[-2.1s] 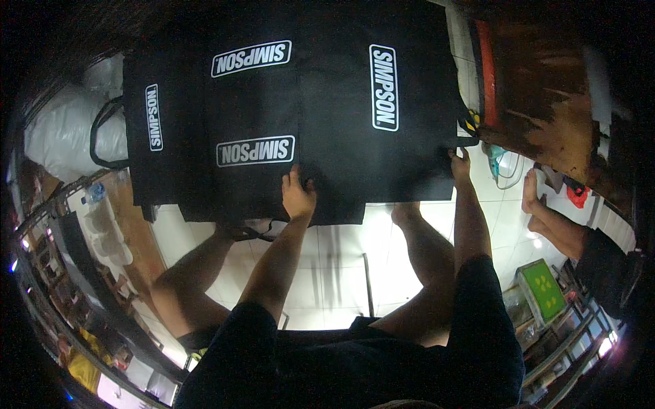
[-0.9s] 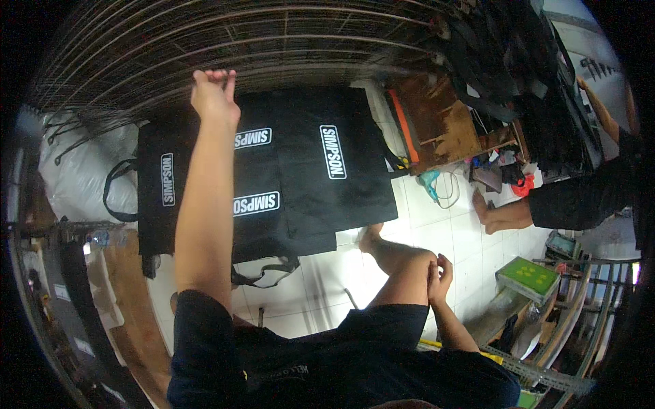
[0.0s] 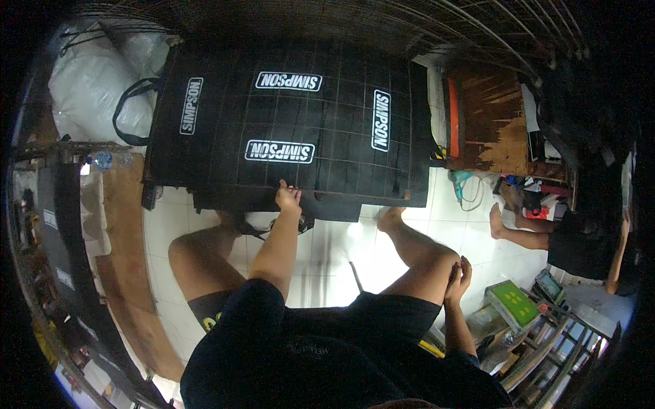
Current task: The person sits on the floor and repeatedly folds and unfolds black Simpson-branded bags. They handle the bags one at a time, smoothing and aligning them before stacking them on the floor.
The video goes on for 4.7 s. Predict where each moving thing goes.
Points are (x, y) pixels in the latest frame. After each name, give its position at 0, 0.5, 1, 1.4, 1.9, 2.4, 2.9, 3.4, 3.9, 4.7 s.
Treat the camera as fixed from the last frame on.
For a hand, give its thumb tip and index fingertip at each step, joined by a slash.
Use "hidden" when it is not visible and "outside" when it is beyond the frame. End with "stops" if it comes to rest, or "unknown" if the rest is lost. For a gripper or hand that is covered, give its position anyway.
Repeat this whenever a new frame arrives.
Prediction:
left hand: (281, 179)/(287, 182) (284, 180)/(288, 187) (315, 214)/(308, 210) (312, 291)/(305, 270) (322, 278)/(313, 252) (319, 278)/(309, 252) (320, 279)/(311, 253) (321, 280)/(312, 253) (320, 277)/(310, 250) (292, 262)/(283, 242)
right hand: (458, 264)/(463, 257) (462, 264)/(466, 257) (441, 256)/(453, 246) (375, 280)/(384, 275) (377, 274)/(385, 268) (396, 271)/(406, 264) (355, 276)/(363, 265) (354, 276)/(361, 262) (369, 252)/(371, 232) (371, 252)/(375, 236)

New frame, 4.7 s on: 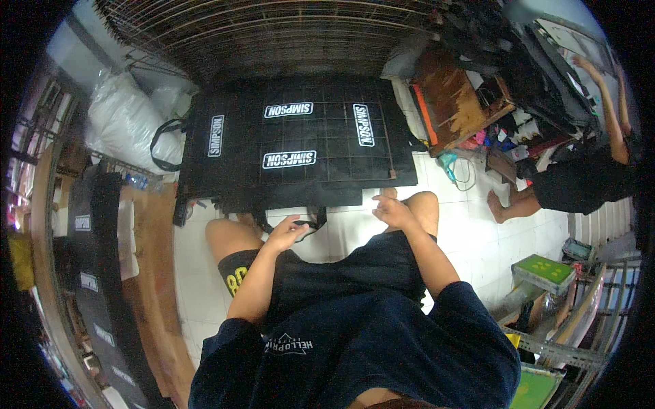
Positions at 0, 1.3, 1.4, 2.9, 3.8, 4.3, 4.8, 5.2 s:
black Simpson bag: hidden (551, 70) (557, 76) (278, 193) (298, 124) (296, 119) stops
left hand: (307, 226)/(299, 217) (502, 28)/(498, 48) (522, 42)/(513, 44) (138, 232)/(142, 197) (231, 156)/(227, 153) (224, 150)/(219, 147) stops
right hand: (373, 211)/(374, 199) (549, 103)/(550, 98) (549, 108)/(551, 102) (455, 196)/(439, 155) (372, 142)/(376, 136) (367, 135)/(371, 129) stops

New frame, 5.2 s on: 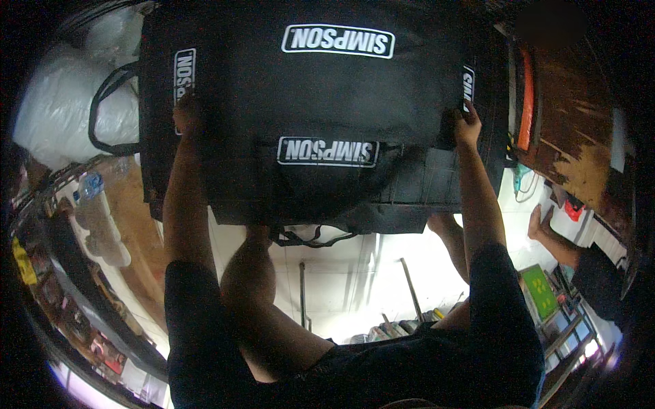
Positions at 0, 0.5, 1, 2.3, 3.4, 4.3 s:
left hand: (196, 95)/(194, 92) (207, 93)/(203, 93) (201, 96)/(197, 95) (198, 93)/(194, 88) (202, 94)/(195, 94) (289, 212)/(284, 177)
right hand: (456, 110)/(465, 100) (459, 113)/(466, 103) (454, 113)/(460, 107) (464, 120)/(466, 105) (458, 112)/(463, 100) (353, 197)/(355, 183)

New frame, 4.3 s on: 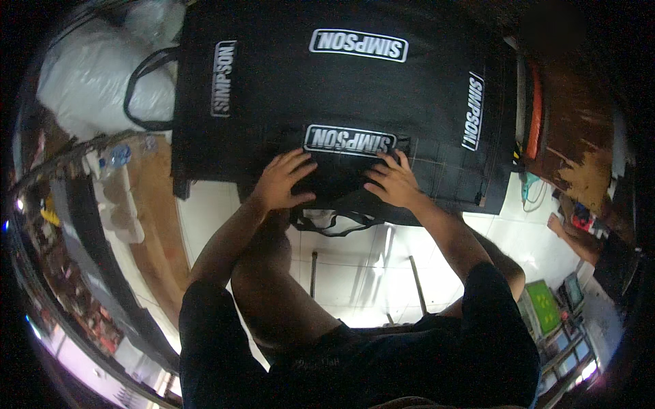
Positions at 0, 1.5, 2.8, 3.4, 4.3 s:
left hand: (310, 192)/(308, 160) (287, 267)/(260, 234) (339, 284)/(340, 259) (336, 286)/(335, 257) unknown
right hand: (369, 185)/(371, 173) (448, 270)/(459, 245) (464, 250)/(471, 239) (405, 266)/(414, 251) unknown

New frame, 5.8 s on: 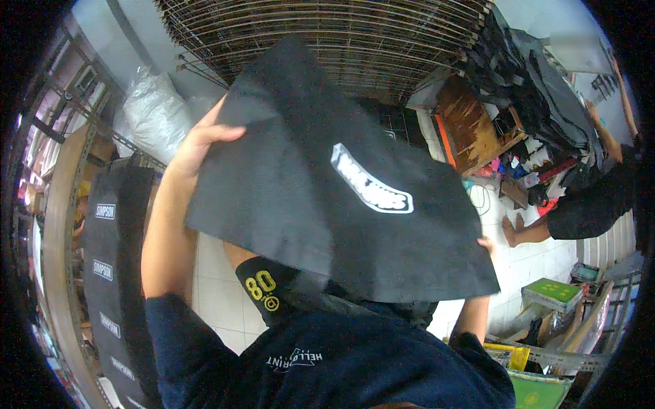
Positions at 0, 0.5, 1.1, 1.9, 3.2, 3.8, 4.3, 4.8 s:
black Simpson bag: (353, 184) (319, 178) (327, 195) (324, 192) stops
left hand: (238, 133)/(250, 93) (220, 198)/(222, 183) (253, 220)/(251, 218) (249, 215)/(246, 212) (250, 214)/(247, 212) (249, 211)/(247, 211) (247, 216)/(244, 215) (248, 211)/(238, 206)
right hand: (482, 241)/(473, 225) (421, 186)/(414, 168) (402, 214)/(401, 207) (400, 211)/(402, 204) (401, 210)/(404, 205) (402, 215)/(404, 207) (397, 211)/(399, 207) (396, 204)/(400, 205)

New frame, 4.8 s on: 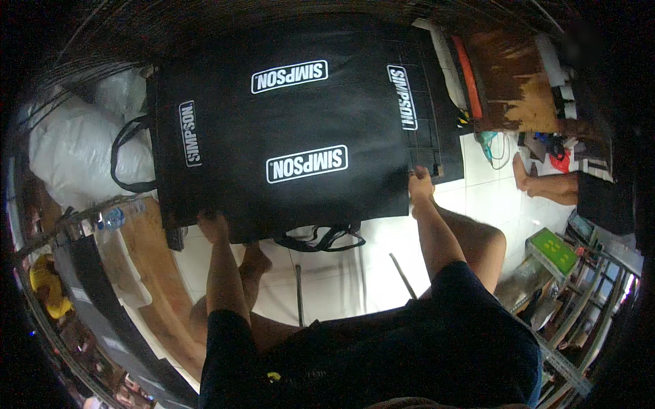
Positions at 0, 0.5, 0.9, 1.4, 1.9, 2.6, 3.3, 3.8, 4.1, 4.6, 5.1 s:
left hand: (218, 211)/(203, 209) (270, 227)/(254, 214) (369, 302)/(356, 277) (361, 284)/(347, 263) (361, 284)/(347, 260) (358, 287)/(347, 264) (358, 282)/(348, 261) (357, 284)/(343, 261) (357, 280)/(344, 255) (356, 278)/(343, 253) (354, 273)/(343, 248)
right hand: (410, 171)/(415, 169) (433, 223)/(434, 212) (403, 256)/(401, 245) (394, 237)/(395, 223) (388, 247)/(389, 231) (381, 254)/(382, 237) (381, 247)/(382, 231) (397, 231)/(407, 217) (448, 233)/(441, 221) (426, 222)/(431, 208) (594, 226)/(585, 201)

